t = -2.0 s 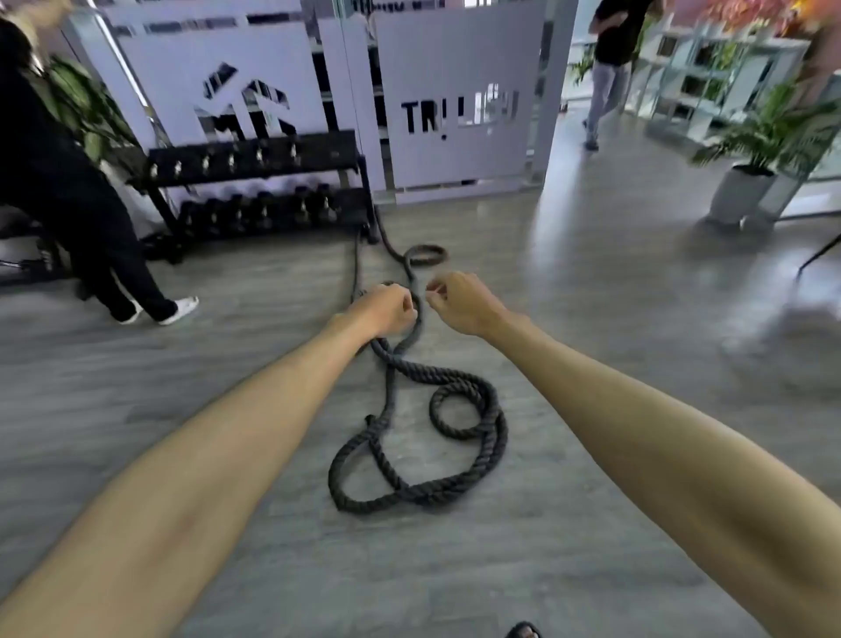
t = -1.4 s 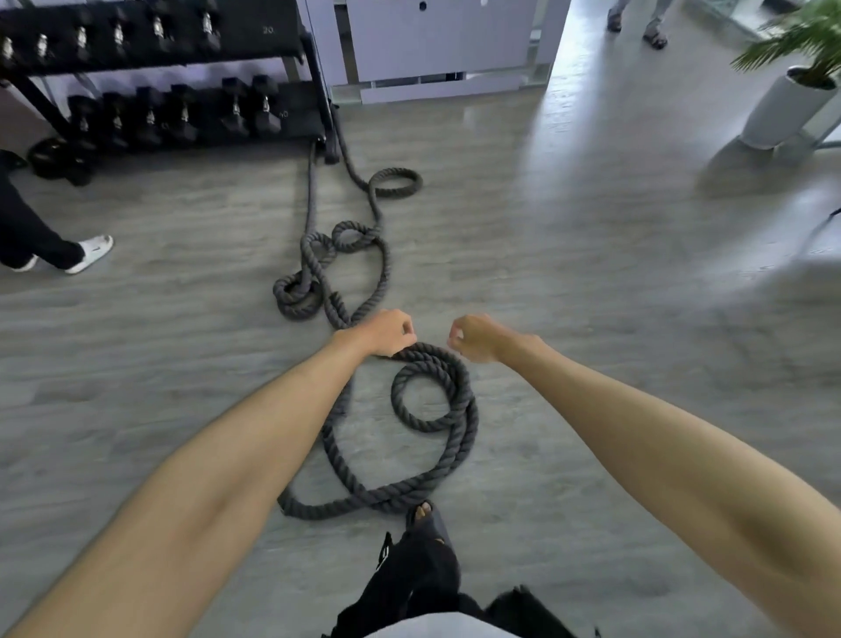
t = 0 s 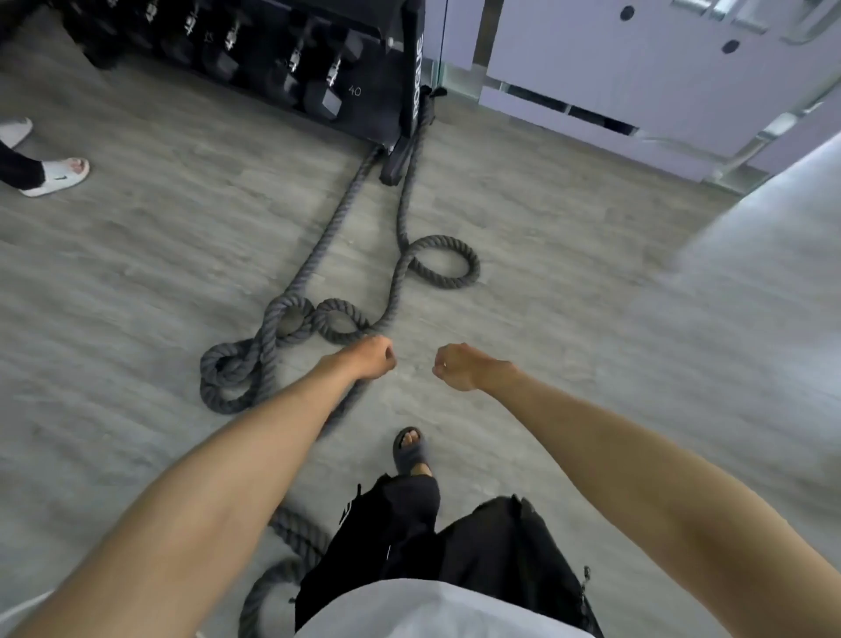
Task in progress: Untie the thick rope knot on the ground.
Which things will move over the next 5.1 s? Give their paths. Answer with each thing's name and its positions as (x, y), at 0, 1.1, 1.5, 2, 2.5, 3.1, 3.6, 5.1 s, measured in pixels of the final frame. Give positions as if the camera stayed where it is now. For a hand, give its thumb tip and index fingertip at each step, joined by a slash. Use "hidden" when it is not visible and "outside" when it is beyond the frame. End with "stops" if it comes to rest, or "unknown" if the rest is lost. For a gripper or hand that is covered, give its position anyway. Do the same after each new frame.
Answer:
thick dark gray rope: (357, 329) (357, 329) (402, 265) (422, 282) (427, 288) (439, 327) (433, 366) (388, 417)
left hand: (393, 361)/(389, 364) (403, 255)/(400, 258) (398, 273)/(396, 280) (422, 287)/(415, 288) (413, 273)/(422, 284) (426, 309)/(418, 327) (409, 343)/(399, 360) (386, 384)/(366, 408)
right hand: (436, 364)/(444, 369) (420, 261)/(416, 266) (411, 268)/(410, 274) (423, 258)/(432, 275) (446, 250)/(433, 264) (437, 300)/(439, 317) (451, 304)/(438, 317) (431, 380)/(415, 387)

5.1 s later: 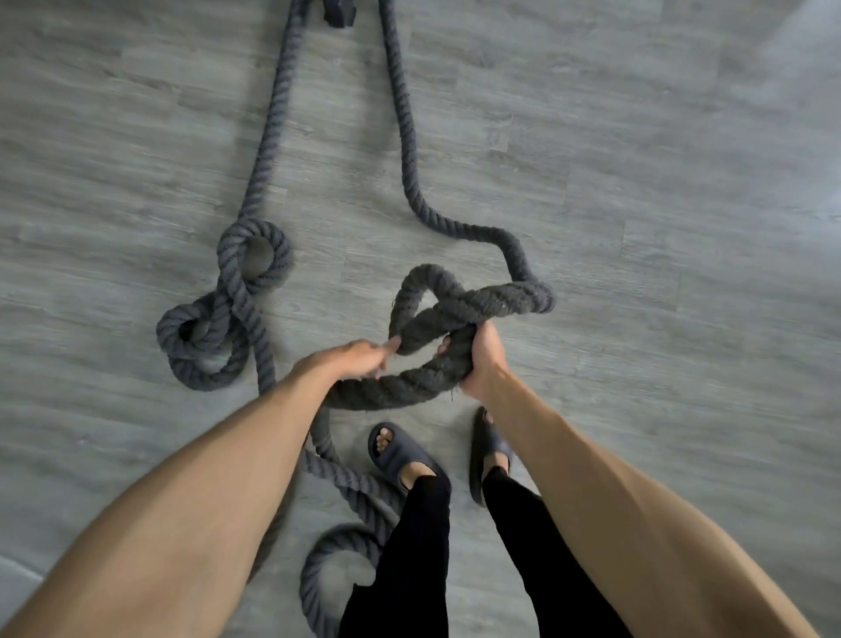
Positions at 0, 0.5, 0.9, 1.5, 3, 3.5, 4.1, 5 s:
thick dark gray rope: (423, 381) (488, 437) (473, 543) outside outside outside outside outside
left hand: (409, 335)/(386, 372) (470, 423)/(461, 464) (492, 524)/(485, 539) outside/(344, 630) outside outside outside outside
right hand: (475, 313)/(453, 327) (487, 385)/(499, 392) (493, 465)/(501, 474) (446, 582)/(451, 579) outside outside outside outside

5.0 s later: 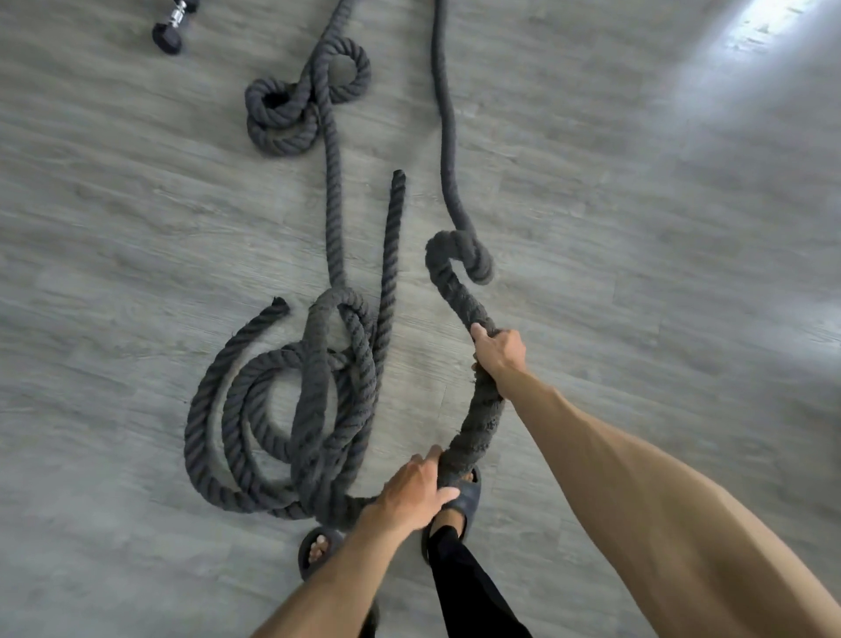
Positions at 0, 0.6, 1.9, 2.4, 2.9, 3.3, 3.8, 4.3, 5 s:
thick dark gray rope: (481, 414) (460, 241) (431, 364) (459, 465) (428, 510) (352, 468) (382, 501) (388, 609) outside
left hand: (456, 489)/(439, 455) (437, 160)/(471, 209) (416, 397)/(390, 380) (446, 508)/(433, 440) (374, 517)/(362, 504) outside outside/(346, 637) (376, 561)/(433, 559) outside
right hand: (472, 323)/(476, 347) (469, 242)/(446, 265) (501, 328)/(474, 333) (476, 412)/(482, 412) (501, 457)/(513, 447) (296, 492)/(341, 494) (335, 581)/(367, 547) outside outside

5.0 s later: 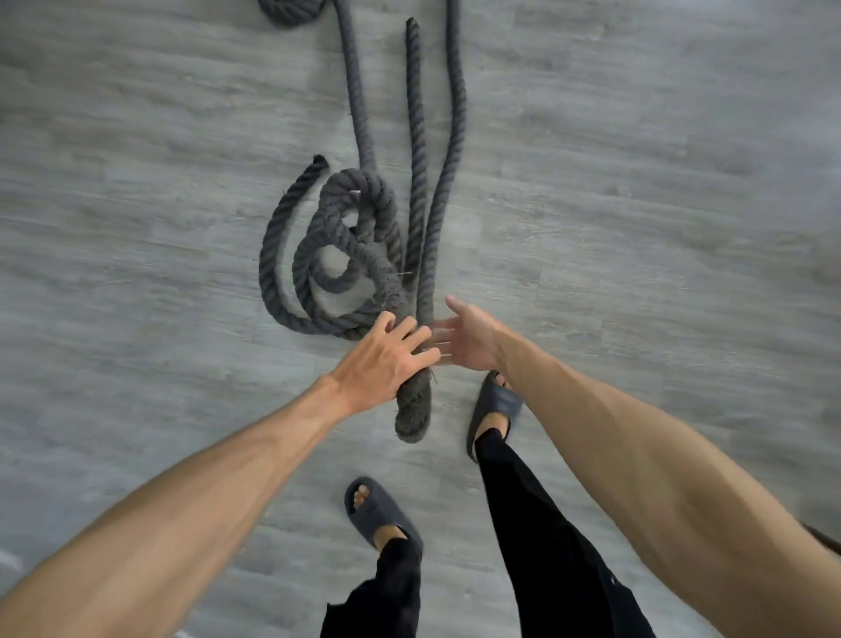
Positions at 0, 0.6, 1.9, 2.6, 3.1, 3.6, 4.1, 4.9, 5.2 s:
thick dark gray rope: (398, 303) (292, 408) (327, 494) (327, 488) (280, 471) (197, 470) (233, 513) (224, 482) (379, 446)
left hand: (396, 362)/(421, 357) (245, 439)/(264, 397) (361, 578)/(363, 550) (298, 428)/(256, 426) (255, 542)/(263, 525) (168, 456)/(189, 483) (183, 594)/(211, 576) (187, 533)/(192, 512) (337, 462)/(341, 412)
right hand: (429, 305)/(415, 333) (306, 474)/(321, 448) (302, 478)/(319, 468) (337, 559)/(345, 525) (312, 441)/(322, 452) (177, 507)/(210, 494) (273, 448)/(259, 460) (264, 494)/(273, 437) (412, 468)/(438, 470)

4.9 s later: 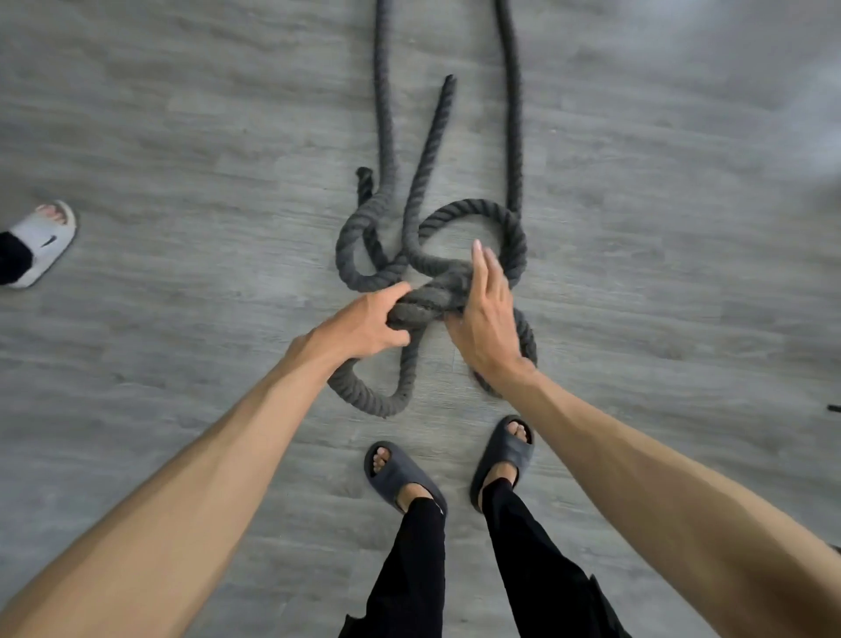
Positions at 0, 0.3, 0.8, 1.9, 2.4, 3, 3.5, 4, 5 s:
thick dark gray rope: (431, 296) (594, 238) (637, 273) (510, 307) (661, 258) (577, 285) (632, 240) (718, 197) (741, 129)
left hand: (406, 337)/(413, 314) (564, 249)/(565, 202) (625, 262)/(606, 251) (487, 306)/(469, 295) (766, 149)/(750, 157) (596, 294)/(569, 295) (644, 245)/(628, 256) (747, 190)/(730, 204) (759, 118)/(734, 115)
right hand: (456, 318)/(470, 257) (622, 263)/(646, 265) outside/(833, 308) (534, 354)/(530, 358) (649, 278)/(642, 281) (599, 324)/(602, 313) (718, 305)/(721, 305) (827, 227)/(831, 226) (765, 228)/(763, 236)

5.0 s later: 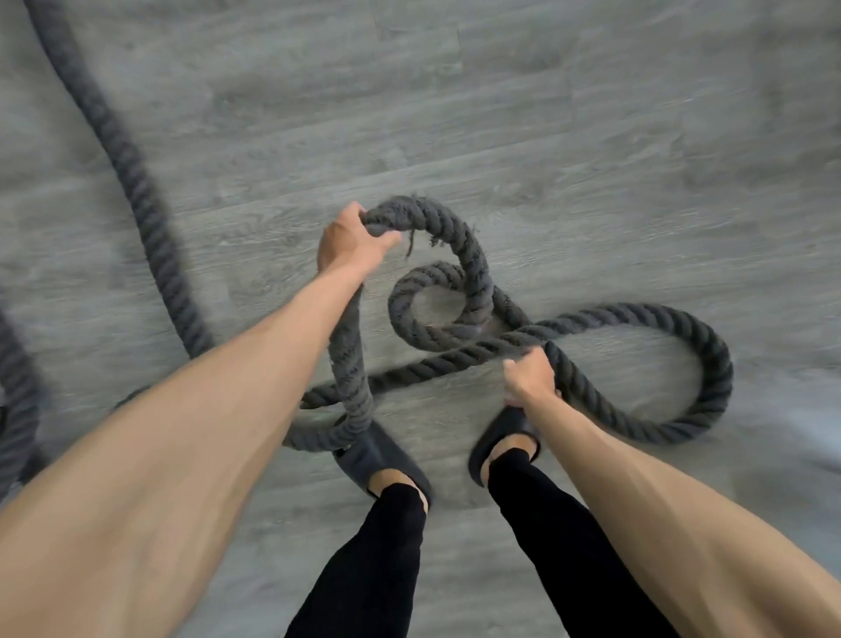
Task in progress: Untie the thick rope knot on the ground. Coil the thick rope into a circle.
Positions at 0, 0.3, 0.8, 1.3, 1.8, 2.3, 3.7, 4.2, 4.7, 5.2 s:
thick dark gray rope: (420, 217) (423, 247) (417, 237) (435, 228) (492, 236) (626, 314) hidden hidden hidden hidden
left hand: (402, 232)/(373, 226) (402, 242)/(371, 244) (356, 258)/(342, 279) (380, 252)/(353, 238) (491, 265)/(475, 232) (579, 338)/(577, 343) (521, 178)/(527, 184) outside outside outside
right hand: (506, 363)/(519, 359) (475, 331)/(481, 348) (642, 149)/(655, 175) (504, 277)/(505, 291) (550, 247)/(521, 275) (604, 280)/(596, 286) (606, 276)/(595, 277) outside outside outside

